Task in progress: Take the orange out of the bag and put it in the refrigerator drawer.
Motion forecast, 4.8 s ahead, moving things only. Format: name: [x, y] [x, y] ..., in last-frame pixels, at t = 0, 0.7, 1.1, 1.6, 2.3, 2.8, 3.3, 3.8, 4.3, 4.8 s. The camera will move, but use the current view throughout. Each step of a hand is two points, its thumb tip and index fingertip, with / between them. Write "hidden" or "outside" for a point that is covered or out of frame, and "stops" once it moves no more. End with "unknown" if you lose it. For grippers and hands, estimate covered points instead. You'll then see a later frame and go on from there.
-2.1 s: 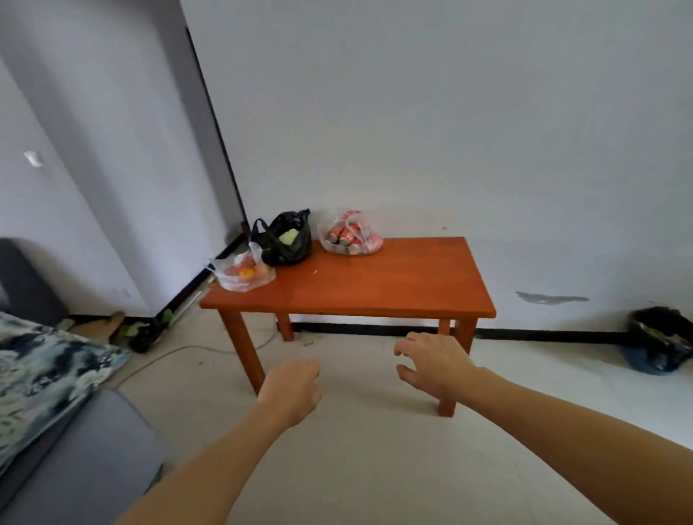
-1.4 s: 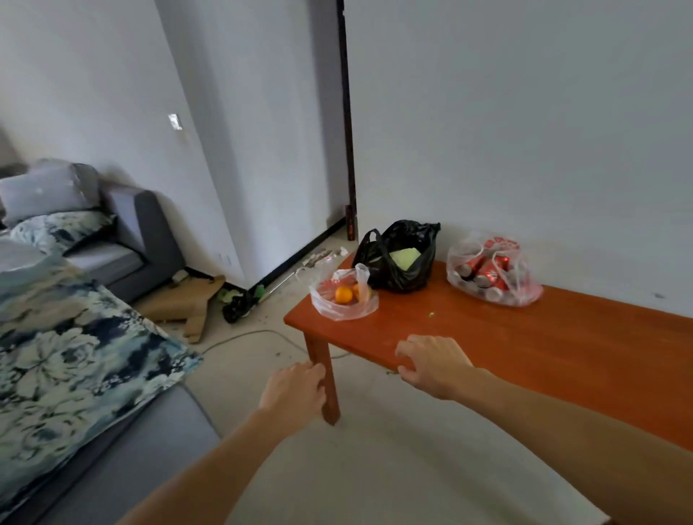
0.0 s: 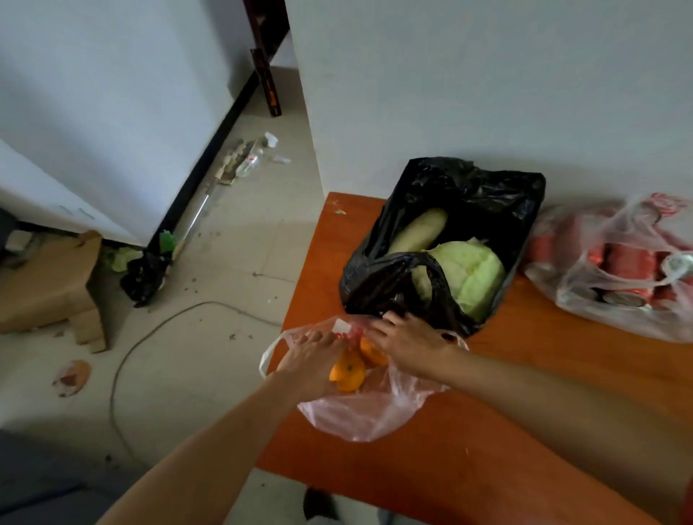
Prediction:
orange: [348, 371] [342, 368] [321, 360] [321, 369] outside hidden hidden hidden hidden hidden
orange: [374, 349] [378, 349] [381, 346] [390, 365] outside hidden hidden hidden hidden hidden
left hand: [345, 384]/[346, 338] [344, 390]/[350, 346] [317, 380]/[336, 337] [317, 389]/[343, 355] outside unknown
right hand: [385, 344]/[363, 322] [405, 386]/[382, 341] [370, 349]/[399, 335] [381, 378]/[409, 341] outside unknown

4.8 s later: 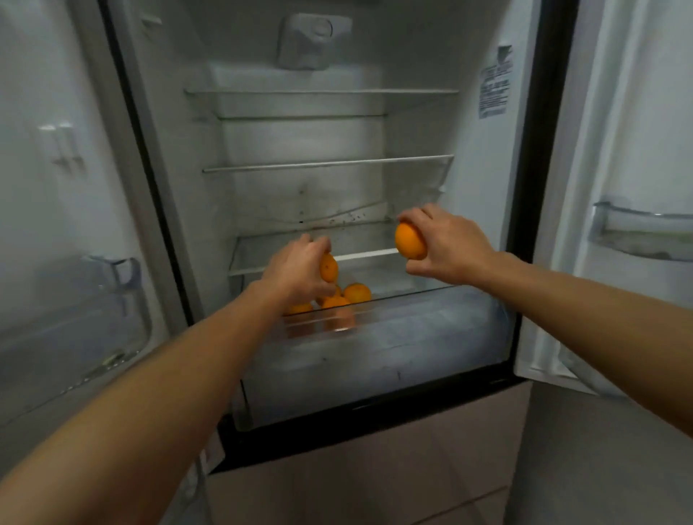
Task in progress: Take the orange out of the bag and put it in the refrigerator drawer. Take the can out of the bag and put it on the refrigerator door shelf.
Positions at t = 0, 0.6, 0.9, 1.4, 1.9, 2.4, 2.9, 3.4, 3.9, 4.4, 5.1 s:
orange: [326, 268] [301, 333] [296, 339] [308, 282] [308, 282] [308, 282] [308, 282] [308, 282] hidden hidden hidden
orange: [410, 240] [367, 319] [363, 312] [347, 277] [347, 277] [347, 277] [347, 277] [347, 277] hidden hidden hidden
clear refrigerator drawer: [374, 346] [374, 346] [374, 346] [378, 344] [361, 316] [343, 292] [341, 291] [354, 288] [354, 288] hidden hidden
left hand: [335, 287]/[327, 250] [321, 333]/[314, 317] [310, 334]/[311, 318] [345, 288]/[318, 318] [324, 274]/[308, 300] [306, 260]/[297, 270] [307, 259]/[292, 259] [318, 354]/[311, 349] outside unknown
right hand: [407, 266]/[401, 219] [366, 327]/[362, 310] [365, 312]/[357, 296] [391, 284]/[415, 307] [383, 263]/[402, 280] [369, 248]/[368, 256] [361, 249]/[363, 243] [387, 315]/[381, 306] outside unknown

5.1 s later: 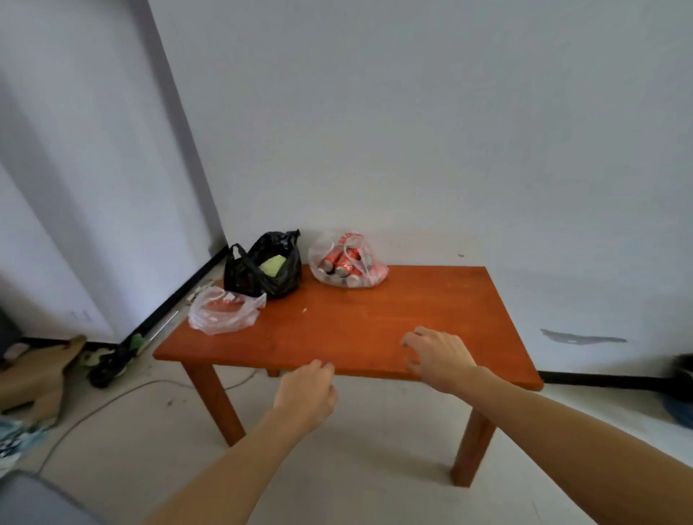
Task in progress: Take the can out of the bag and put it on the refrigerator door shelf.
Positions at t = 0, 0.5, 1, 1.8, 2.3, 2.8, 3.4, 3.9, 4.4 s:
red cola can: hidden hidden [326, 238] [340, 257] [353, 250] [362, 248] [361, 250] [363, 255] [359, 257]
red cola can: hidden hidden [310, 232] [328, 240] [327, 245] [331, 251] [330, 256] [331, 251] [323, 252]
left hand: [333, 381]/[331, 376] [298, 302]/[297, 301] [302, 251]/[303, 252] [329, 237]/[332, 237] [332, 252]/[336, 246] [337, 263]/[324, 252] [335, 270]/[324, 255] [334, 267]/[335, 246] [324, 269]/[325, 249]
right hand: [404, 353]/[399, 339] [347, 295]/[344, 287] [336, 241]/[339, 240] [337, 250]/[347, 259] [347, 253]/[355, 251] [353, 250]/[370, 248] [352, 253]/[369, 248] [354, 257]/[372, 255] [350, 259]/[373, 257]

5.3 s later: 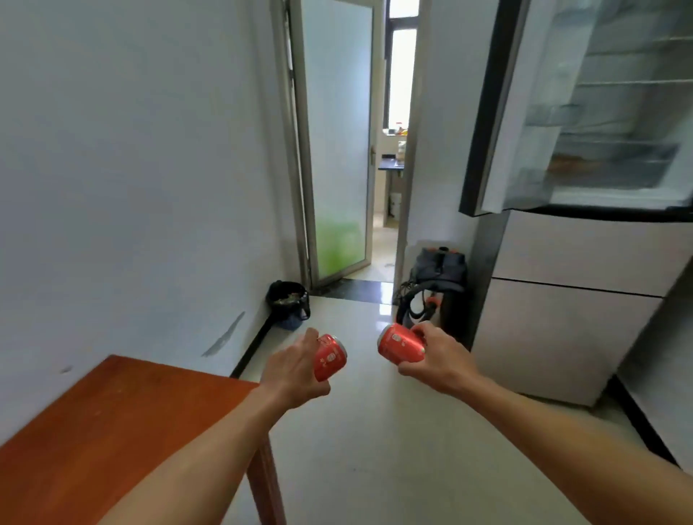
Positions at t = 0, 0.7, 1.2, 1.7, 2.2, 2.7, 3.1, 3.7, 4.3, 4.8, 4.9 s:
red cola can: [404, 345] [578, 247] [581, 185] [523, 189] [517, 198] [533, 185] stops
red cola can: [327, 357] [511, 232] [544, 183] [525, 175] [522, 189] stops
left hand: [330, 384]/[318, 339] [527, 238]/[515, 207] [560, 178]/[556, 157] [559, 164]/[551, 149] [558, 173]/[544, 163] [540, 194]/[531, 191] [455, 243]/[447, 245] [264, 388]/[255, 393] outside outside outside
right hand: [395, 370]/[410, 333] [574, 232]/[600, 218] [587, 166]/[610, 153] [561, 175]/[561, 154] [559, 177]/[555, 158] [567, 164]/[560, 164] [469, 222]/[465, 218] [283, 336]/[272, 333] [33, 517]/[18, 518] outside outside

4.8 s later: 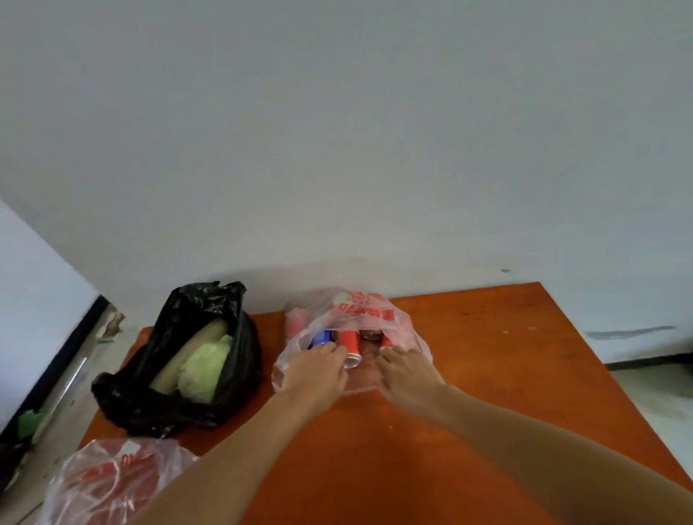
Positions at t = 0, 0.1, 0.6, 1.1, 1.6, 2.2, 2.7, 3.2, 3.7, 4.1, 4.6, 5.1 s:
red cola can: [390, 340] [390, 340] [394, 332] [396, 365] [396, 376] [424, 378] [438, 409] outside hidden hidden hidden hidden
red cola can: [370, 327] [370, 327] [375, 318] [376, 322] [382, 325] [385, 340] [378, 368] [583, 454] hidden hidden hidden hidden
left hand: [346, 359]/[346, 352] [355, 348]/[353, 343] [371, 302]/[374, 290] [365, 309]/[381, 302] [375, 321]/[397, 314] [385, 354]/[389, 322] [390, 387]/[382, 349] [598, 497]/[611, 425] unknown
right hand: [377, 373]/[377, 362] [377, 368]/[377, 358] [399, 319]/[396, 301] [407, 370]/[388, 334] [405, 384]/[400, 342] [423, 388]/[433, 361] [431, 428]/[448, 405] outside unknown

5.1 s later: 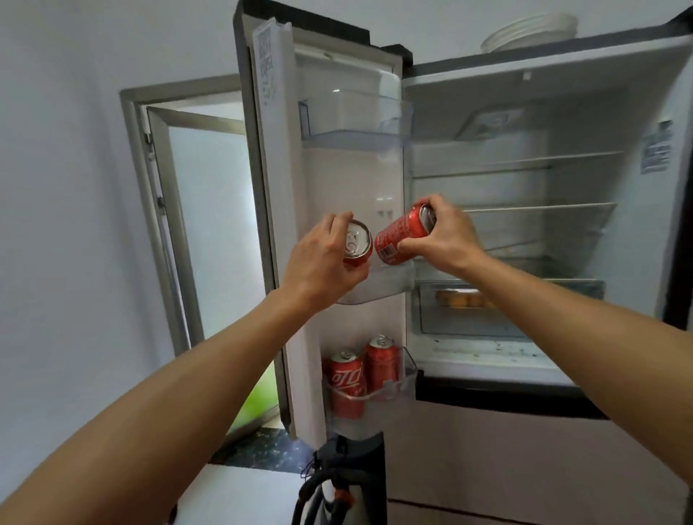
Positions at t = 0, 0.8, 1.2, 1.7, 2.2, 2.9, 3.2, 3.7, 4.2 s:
red cola can: [404, 234] [393, 250] [404, 258] hidden hidden hidden hidden hidden hidden
red cola can: [355, 242] [368, 255] [359, 264] hidden hidden hidden hidden hidden hidden
left hand: [368, 262]/[349, 216] [355, 284]/[341, 236] [215, 448]/[216, 422] unknown
right hand: [398, 244]/[414, 204] [395, 262]/[396, 226] [311, 353]/[306, 332] unknown

